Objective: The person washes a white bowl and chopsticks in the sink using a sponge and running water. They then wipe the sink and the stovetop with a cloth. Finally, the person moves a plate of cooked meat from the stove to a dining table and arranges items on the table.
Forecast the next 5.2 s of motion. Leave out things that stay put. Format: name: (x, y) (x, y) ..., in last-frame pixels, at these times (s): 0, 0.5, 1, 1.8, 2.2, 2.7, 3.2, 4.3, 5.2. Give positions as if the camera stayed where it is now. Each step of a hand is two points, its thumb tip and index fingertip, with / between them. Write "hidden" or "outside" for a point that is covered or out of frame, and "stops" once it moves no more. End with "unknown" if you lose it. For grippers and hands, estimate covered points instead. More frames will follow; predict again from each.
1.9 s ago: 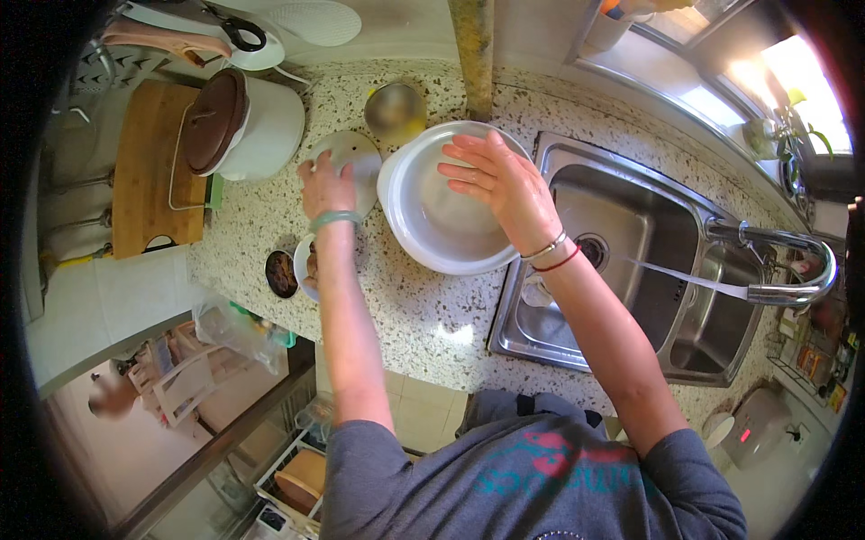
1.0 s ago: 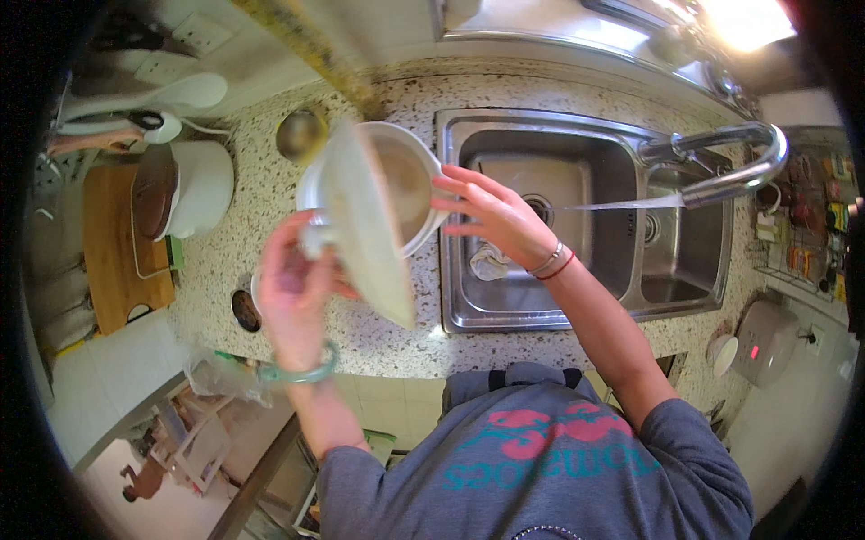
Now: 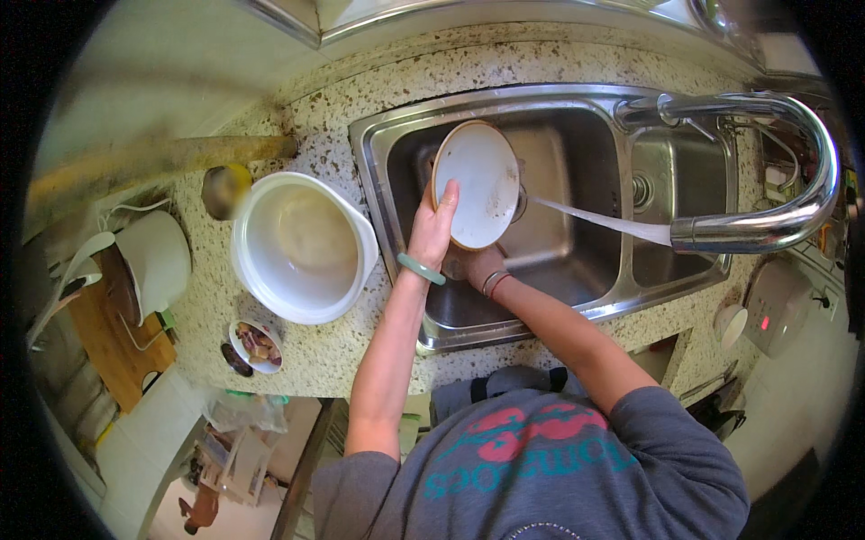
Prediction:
white ceramic pot lid: (476, 184) (492, 198) (511, 206) (493, 215) (513, 213) (507, 225) (494, 214) (497, 207) (507, 207)
beige dishcloth: (456, 266) (533, 261) (494, 216) (510, 230) (473, 211) (540, 182) (518, 212) (525, 172) (472, 207)
left hand: (453, 182)/(453, 172) (465, 192)/(464, 181) (480, 207)/(485, 199) (461, 221)/(465, 210) (488, 223)/(477, 205) (487, 247)/(476, 212) (476, 250)/(466, 208) (480, 226)/(471, 212) (483, 224)/(472, 204)
right hand: (456, 255)/(455, 234) (540, 263)/(538, 248) (492, 228)/(492, 207) (513, 245)/(509, 224) (474, 226)/(473, 206) (525, 195)/(535, 178) (526, 221)/(523, 208) (518, 190)/(522, 174) (471, 215)/(473, 193)

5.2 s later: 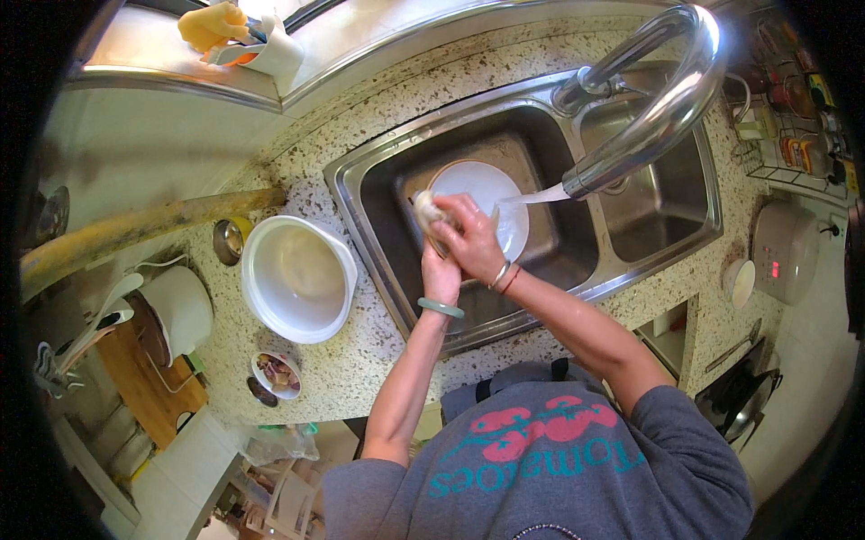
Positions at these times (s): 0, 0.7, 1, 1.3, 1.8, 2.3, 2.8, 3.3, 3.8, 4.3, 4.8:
white ceramic pot lid: (478, 213) (479, 213) (458, 214) (470, 213) (464, 220) (507, 240) (488, 236) (477, 238) (483, 248) (475, 248) (490, 262)
beige dishcloth: (428, 216) (439, 215) (473, 242) (481, 174) (493, 197) (489, 199) (483, 201) (478, 203) (500, 183) (489, 190) (446, 233)
left hand: (457, 233)/(446, 217) (433, 229)/(447, 216) (426, 232)/(423, 220) (459, 242)/(444, 220) (449, 253)/(434, 227) (493, 256)/(521, 242) (465, 245)/(466, 222) (484, 247)/(475, 221) (489, 266)/(480, 238) (478, 260)/(469, 233) (482, 261)/(477, 233)
right hand: (439, 225)/(437, 205) (450, 236)/(448, 216) (487, 256)/(481, 241) (488, 191)/(489, 175) (506, 208)/(499, 193) (529, 191)/(513, 196) (511, 180)/(500, 183) (491, 216)/(481, 204) (510, 194)/(507, 189) (502, 205)/(496, 197) (466, 242)/(458, 239)

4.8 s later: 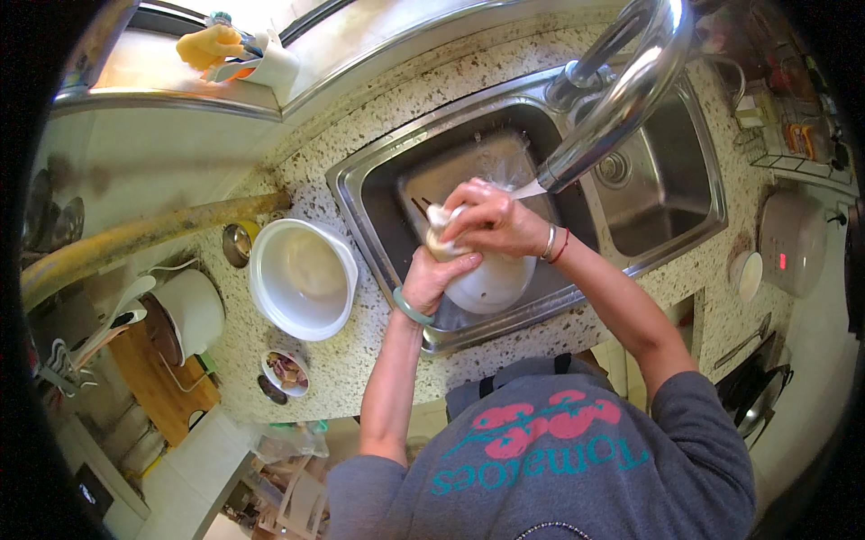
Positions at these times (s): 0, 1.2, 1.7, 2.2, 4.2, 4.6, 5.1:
white ceramic pot lid: (487, 259) (470, 226) (482, 222) (455, 210) (485, 221) (477, 208) (497, 202)
beige dishcloth: (442, 232) (496, 233) (441, 198) (510, 188) (461, 185) (512, 219) (516, 213)
left hand: (478, 259)/(473, 232) (441, 236)/(455, 218) (456, 243)/(471, 225) (416, 236)/(437, 213) (475, 257)/(465, 222) (457, 243)/(453, 199) (458, 241)/(436, 218)
right hand: (462, 240)/(453, 238) (505, 239)/(508, 228) (444, 220)/(441, 209) (513, 204)/(518, 193) (474, 194)/(470, 179) (527, 213)/(520, 206) (544, 209)/(532, 187)

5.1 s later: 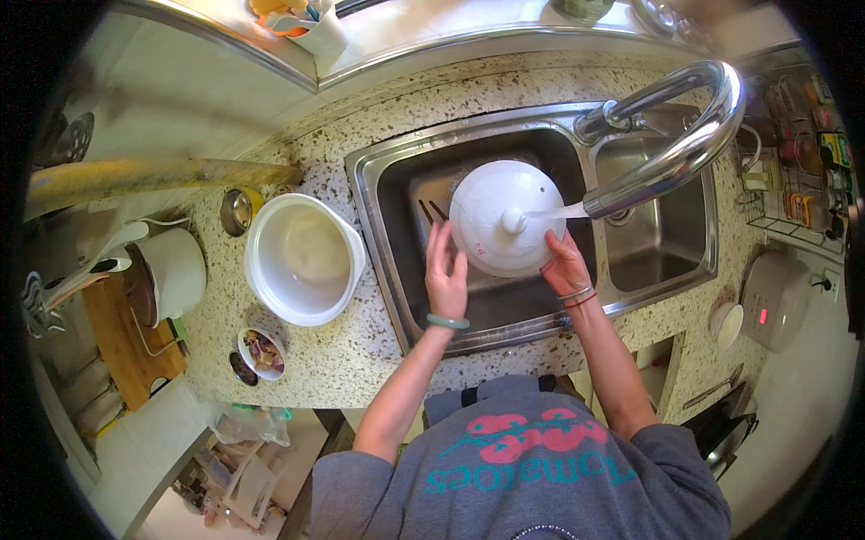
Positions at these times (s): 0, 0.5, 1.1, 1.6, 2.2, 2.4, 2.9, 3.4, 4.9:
white ceramic pot lid: (507, 219) (467, 228) (469, 243) (477, 254) (476, 251) (474, 250) (487, 248) (481, 224) (465, 257)
beige dishcloth: (520, 233) (523, 229) (500, 214) (498, 218) (489, 208) (503, 213) (460, 228) (522, 242) (522, 254)
left hand: (464, 250)/(446, 223) (477, 245)/(471, 235) (475, 253)/(470, 235) (479, 266)/(475, 246) (480, 268)/(475, 247) (477, 265)/(475, 244) (485, 272)/(482, 240) (474, 243)/(468, 223) (422, 249)/(445, 239)
right hand: (552, 232)/(542, 210) (521, 231)/(531, 210) (509, 225)/(508, 210) (501, 222)/(497, 214) (502, 228)/(502, 223) (505, 234)/(505, 230) (463, 247)/(459, 237) (521, 250)/(524, 239) (501, 263)/(519, 230)

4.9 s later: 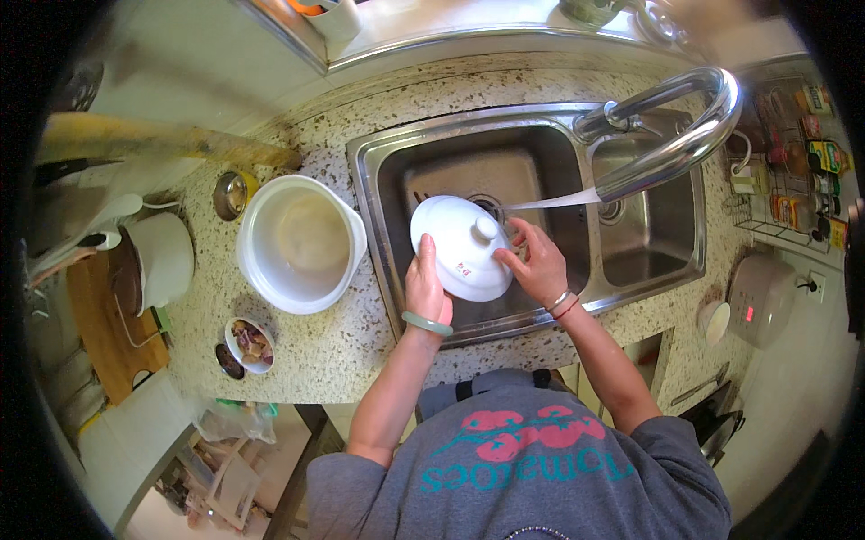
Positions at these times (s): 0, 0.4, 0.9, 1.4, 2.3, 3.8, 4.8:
white ceramic pot lid: (462, 247) (462, 260) (316, 234) (290, 245) (298, 244) stops
beige dishcloth: (516, 244) (516, 244) (516, 244) (516, 244) (516, 244) (534, 225) (499, 195)
steel wool scrubber: hidden (469, 221) (469, 221) (469, 221) (469, 221) (484, 219) (428, 189)
left hand: (421, 237)/(442, 229) (417, 262)/(447, 241) (420, 264)/(453, 241) (330, 306)/(341, 278) (428, 269)/(439, 249) (476, 226)/(477, 224) (481, 208)/(494, 222)
right hand: (498, 254)/(516, 222) (474, 231)/(469, 237) (316, 244)/(310, 227) (282, 251)/(274, 237) (440, 196)/(444, 199) (549, 207)/(548, 200) (515, 212)/(518, 198)

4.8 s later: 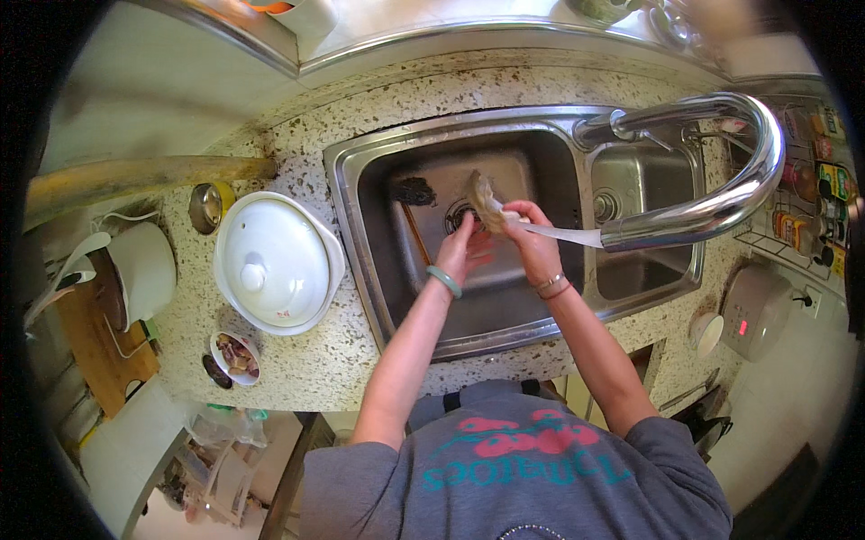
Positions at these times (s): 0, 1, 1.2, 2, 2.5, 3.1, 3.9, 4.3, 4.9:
beige dishcloth: (488, 204) (515, 220) (519, 216) (529, 211) (432, 174) (417, 201) (445, 222) (428, 212) (491, 186)
pair of brown wooden chopsticks: (415, 235) (415, 235) (413, 231) (407, 215) (388, 211) hidden hidden (379, 214) (375, 238)
left hand: (468, 214)/(482, 227) (465, 223)/(461, 199) (436, 214)/(424, 192) (456, 228)/(458, 218) (429, 241)/(425, 223) (428, 247)/(420, 237) (423, 250)/(419, 244) (420, 259)/(415, 255) (436, 252)/(439, 239)
right hand: (505, 223)/(508, 208) (545, 227)/(545, 212) (548, 228)/(547, 213) (550, 212)/(550, 193) (418, 187)/(413, 171) (419, 220)/(411, 207) (448, 247)/(440, 240) (425, 241)/(418, 235) (513, 196)/(511, 185)

